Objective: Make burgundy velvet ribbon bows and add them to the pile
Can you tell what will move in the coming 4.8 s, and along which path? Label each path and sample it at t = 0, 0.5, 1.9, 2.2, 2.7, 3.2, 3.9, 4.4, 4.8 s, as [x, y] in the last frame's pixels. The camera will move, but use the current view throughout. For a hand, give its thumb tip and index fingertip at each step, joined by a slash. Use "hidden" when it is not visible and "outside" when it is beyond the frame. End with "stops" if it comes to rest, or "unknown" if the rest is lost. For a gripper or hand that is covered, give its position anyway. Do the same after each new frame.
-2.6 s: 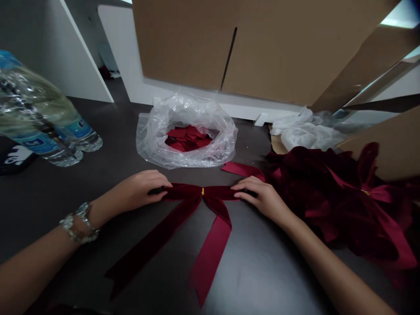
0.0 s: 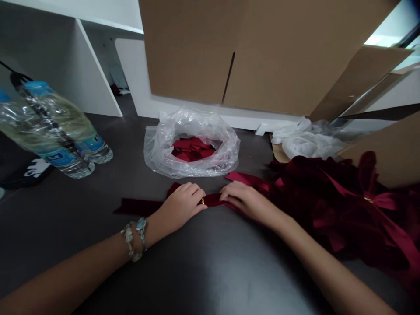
short burgundy ribbon strip: hidden hidden [189, 174] [199, 170] [194, 174] [200, 178] [192, 181] [188, 183] [190, 185]
left hand: [206, 206]/[203, 200] [206, 206]/[204, 198] [185, 168]/[191, 161] [191, 177]/[197, 166] [195, 181]/[199, 169] [191, 176]/[195, 175] [196, 184]/[199, 177] [195, 183]/[192, 184] [194, 180]/[191, 181]
right hand: [226, 198]/[222, 203] [196, 158]/[192, 156] [188, 185]/[193, 187] [195, 175]/[205, 157] [197, 175]/[195, 167] [210, 170]/[207, 164] [186, 196]/[185, 163] [189, 180]/[187, 182] [166, 227]/[180, 223]

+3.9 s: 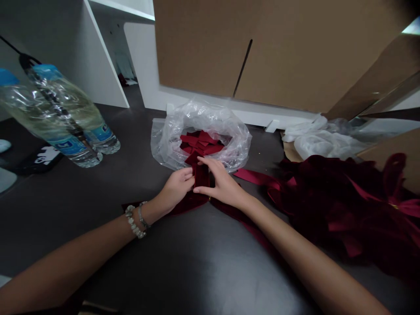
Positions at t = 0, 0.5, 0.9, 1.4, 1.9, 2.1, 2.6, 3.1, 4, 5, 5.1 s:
short burgundy ribbon strip: [201, 176] [198, 178] [200, 180] [201, 176] [203, 179] [196, 196] [199, 221] [199, 217] [209, 195] [214, 177] [215, 175]
left hand: [205, 179]/[208, 172] [205, 178]/[201, 179] [204, 175]/[200, 176] [197, 169]/[199, 173] [201, 173]/[200, 177] [201, 176]/[197, 182] [209, 190]/[198, 199] [218, 192]/[212, 198] unknown
right hand: [195, 191]/[195, 158] [201, 175]/[198, 177] [175, 221]/[189, 218] [203, 175]/[198, 156] [209, 176]/[203, 177] [189, 205]/[182, 211] [177, 238]/[178, 245] [173, 240]/[175, 243] [201, 184]/[192, 193] [222, 156]/[218, 152] [222, 155]/[217, 156]

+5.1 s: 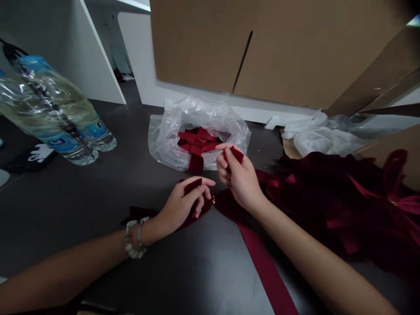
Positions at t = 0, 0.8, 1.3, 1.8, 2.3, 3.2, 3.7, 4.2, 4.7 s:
short burgundy ribbon strip: [213, 172] [196, 193] [197, 198] [189, 198] [193, 184] [204, 179] [213, 119] hidden hidden
short burgundy ribbon strip: hidden hidden hidden hidden hidden hidden hidden [207, 135] [206, 125]
left hand: [208, 184]/[214, 188] [192, 175]/[209, 180] [197, 180]/[200, 186] [191, 168]/[193, 180] [193, 166]/[194, 179] [201, 177]/[206, 176] [211, 199]/[220, 191] [207, 202]/[208, 198] [205, 200]/[209, 196]
right hand: [220, 152]/[215, 153] [205, 176]/[200, 176] [206, 184]/[199, 184] [164, 243]/[170, 247] [141, 308]/[168, 305] [206, 170]/[206, 170] [208, 118]/[209, 117] [210, 141]/[210, 138] [217, 131]/[214, 119]

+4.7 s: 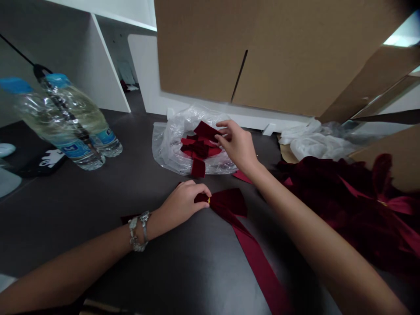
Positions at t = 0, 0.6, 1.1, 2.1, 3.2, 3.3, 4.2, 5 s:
short burgundy ribbon strip: [208, 132] [205, 182] [206, 183] [208, 177] [212, 178] stops
left hand: [208, 203]/[211, 198] [207, 182]/[209, 181] [205, 178]/[208, 177] [208, 180]/[207, 174] [207, 184]/[202, 182] [206, 184]/[201, 182] [206, 181]/[194, 183] [205, 180]/[191, 180]
right hand: [218, 137]/[215, 126] [226, 191]/[218, 190] [224, 189]/[219, 188] [227, 183]/[223, 182] [221, 184]/[224, 182] [221, 183]/[226, 183] [222, 181]/[229, 180] [222, 182]/[226, 173]

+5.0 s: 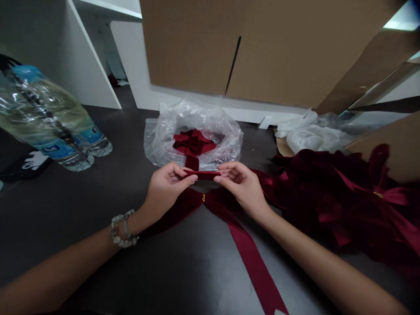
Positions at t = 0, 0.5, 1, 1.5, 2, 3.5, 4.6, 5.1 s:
short burgundy ribbon strip: [204, 174] [204, 175] [207, 173] [204, 195] [203, 196] [206, 202] [205, 192] [202, 197]
left hand: [197, 178]/[182, 178] [197, 176]/[184, 165] [194, 175]/[194, 176] [201, 213]/[206, 215] [203, 213]/[208, 215] [206, 226]/[208, 212] [209, 199]/[205, 191] [209, 204]/[203, 197]
right hand: [214, 179]/[219, 169] [216, 177]/[221, 171] [219, 168]/[222, 161] [205, 185]/[203, 179] [204, 184]/[201, 179] [207, 199]/[210, 201] [208, 196]/[208, 196] [212, 195]/[214, 197]

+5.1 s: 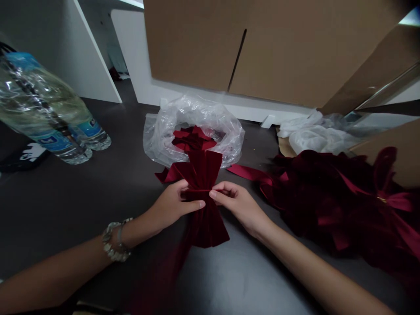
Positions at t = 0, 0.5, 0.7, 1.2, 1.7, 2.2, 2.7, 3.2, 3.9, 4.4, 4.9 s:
left hand: [205, 203]/[200, 194] [205, 203]/[201, 195] [205, 203]/[201, 195] [206, 202]/[199, 196] [205, 196]/[205, 188] [204, 197]/[202, 190] [204, 193]/[197, 195] [204, 195]/[195, 194] [205, 199]/[204, 194] [196, 188]/[197, 187] [197, 188]/[195, 187]
right hand: [209, 193]/[211, 196] [208, 194]/[212, 198] [209, 193]/[212, 197] [209, 192]/[212, 196] [214, 192]/[213, 189] [210, 191]/[205, 193] [208, 193]/[206, 191] [209, 196]/[201, 194] [208, 199]/[196, 198] [202, 203]/[204, 195] [207, 202]/[206, 199]

